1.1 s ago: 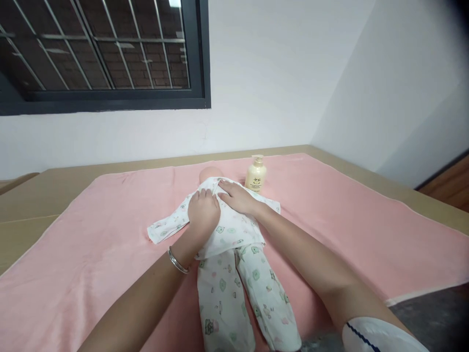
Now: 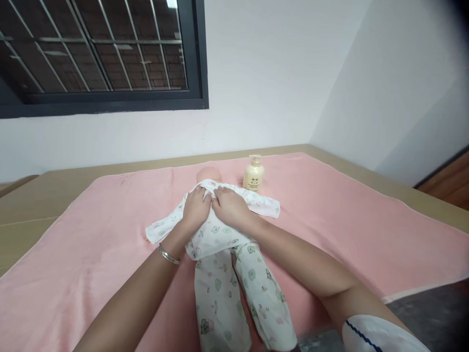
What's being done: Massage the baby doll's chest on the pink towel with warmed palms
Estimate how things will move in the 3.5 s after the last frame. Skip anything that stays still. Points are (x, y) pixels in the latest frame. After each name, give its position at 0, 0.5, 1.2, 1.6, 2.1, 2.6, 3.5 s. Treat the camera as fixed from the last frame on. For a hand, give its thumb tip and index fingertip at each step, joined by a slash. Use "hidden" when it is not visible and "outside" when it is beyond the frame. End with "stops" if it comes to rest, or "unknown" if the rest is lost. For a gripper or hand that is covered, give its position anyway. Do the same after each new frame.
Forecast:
baby doll in white patterned pajamas: (219, 234) (220, 235) (221, 234) (221, 234) (221, 230) (230, 231) (230, 231)
left hand: (209, 192)/(212, 192) (209, 194)/(211, 191) (207, 192)/(209, 187) (208, 192)/(209, 186) (209, 195)/(208, 186) (237, 161)/(243, 156) (216, 178)/(230, 176)
right hand: (214, 197)/(213, 195) (216, 197)/(214, 200) (215, 194)/(208, 186) (215, 195)/(210, 187) (229, 183)/(221, 172) (270, 160)/(266, 148) (245, 176)/(244, 161)

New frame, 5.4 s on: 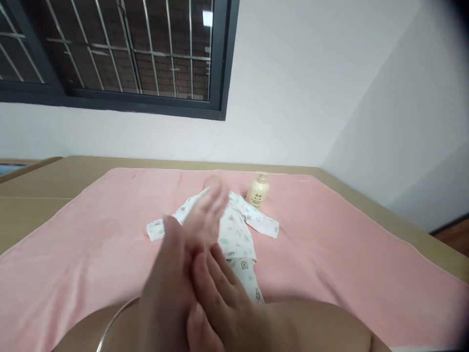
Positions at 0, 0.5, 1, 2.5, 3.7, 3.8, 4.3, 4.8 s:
baby doll in white patterned pajamas: (229, 240) (229, 240) (222, 242) (215, 245) (221, 243) stops
left hand: (178, 212)/(209, 196) (209, 186)/(217, 189) (218, 194)/(218, 192) (206, 196)/(214, 195) (217, 204)/(218, 198) (215, 201)/(215, 197) (216, 202)/(216, 204) (215, 206)/(214, 209)
right hand: (168, 336)/(149, 309) (214, 219)/(205, 200) (217, 206)/(216, 191) (212, 217)/(205, 202) (222, 203)/(221, 195) (222, 205)/(220, 203) (222, 203)/(222, 196) (222, 202)/(218, 200)

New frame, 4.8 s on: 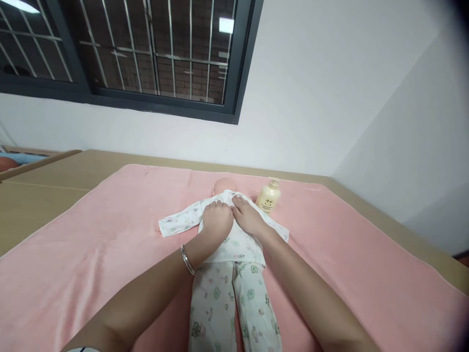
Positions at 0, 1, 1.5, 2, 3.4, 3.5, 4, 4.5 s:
left hand: (225, 209)/(224, 212) (225, 202)/(222, 203) (226, 202)/(225, 203) (224, 203)/(224, 203) (223, 203)/(225, 204) (224, 203)/(225, 206) (224, 203)/(225, 197) (224, 204)/(226, 201)

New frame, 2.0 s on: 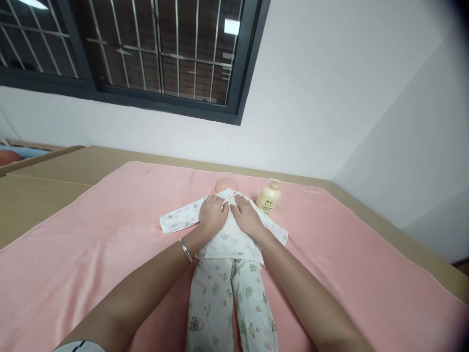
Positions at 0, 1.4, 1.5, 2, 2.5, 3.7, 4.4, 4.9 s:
right hand: (231, 203)/(231, 198) (231, 209)/(229, 209) (232, 204)/(230, 202) (231, 211)/(231, 210) (230, 205)/(228, 195) (230, 205)/(228, 196) (230, 205)/(228, 196) (230, 206)/(227, 205)

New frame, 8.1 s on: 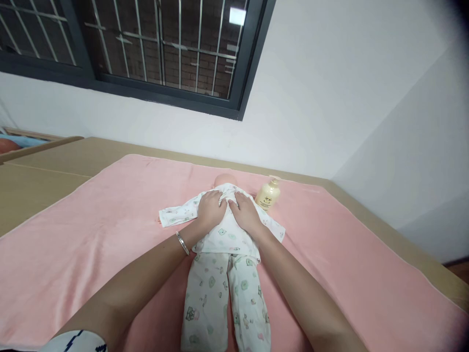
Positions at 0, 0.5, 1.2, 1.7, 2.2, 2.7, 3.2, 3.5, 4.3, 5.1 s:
left hand: (223, 198)/(224, 193) (223, 198)/(224, 192) (223, 198)/(224, 193) (222, 198)/(224, 193) (223, 198)/(224, 193) (223, 199)/(224, 202) (224, 199)/(225, 203) (224, 198)/(225, 197) (226, 199)/(228, 201) (225, 199)/(228, 194)
right hand: (230, 199)/(232, 193) (230, 199)/(232, 193) (230, 199)/(231, 193) (230, 199)/(232, 192) (230, 199)/(231, 193) (231, 199)/(230, 197) (231, 199)/(228, 194) (231, 202)/(231, 205) (233, 197)/(233, 200) (233, 198)/(233, 200)

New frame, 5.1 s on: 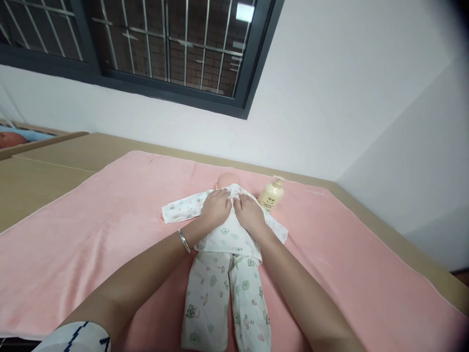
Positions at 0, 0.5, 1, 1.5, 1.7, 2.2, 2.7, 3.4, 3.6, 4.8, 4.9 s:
left hand: (228, 198)/(231, 193) (228, 199)/(229, 197) (227, 200)/(228, 202) (226, 199)/(226, 203) (226, 199)/(226, 201) (227, 198)/(227, 196) (226, 198)/(227, 194) (226, 199)/(229, 197) (227, 200)/(230, 202) (228, 198)/(229, 194) (228, 198)/(229, 192)
right hand: (236, 197)/(235, 200) (235, 199)/(234, 201) (234, 197)/(232, 199) (235, 197)/(232, 200) (234, 198)/(234, 200) (234, 198)/(235, 204) (233, 199)/(236, 195) (234, 202)/(234, 208) (235, 198)/(235, 199) (234, 202)/(230, 197) (236, 198)/(234, 190)

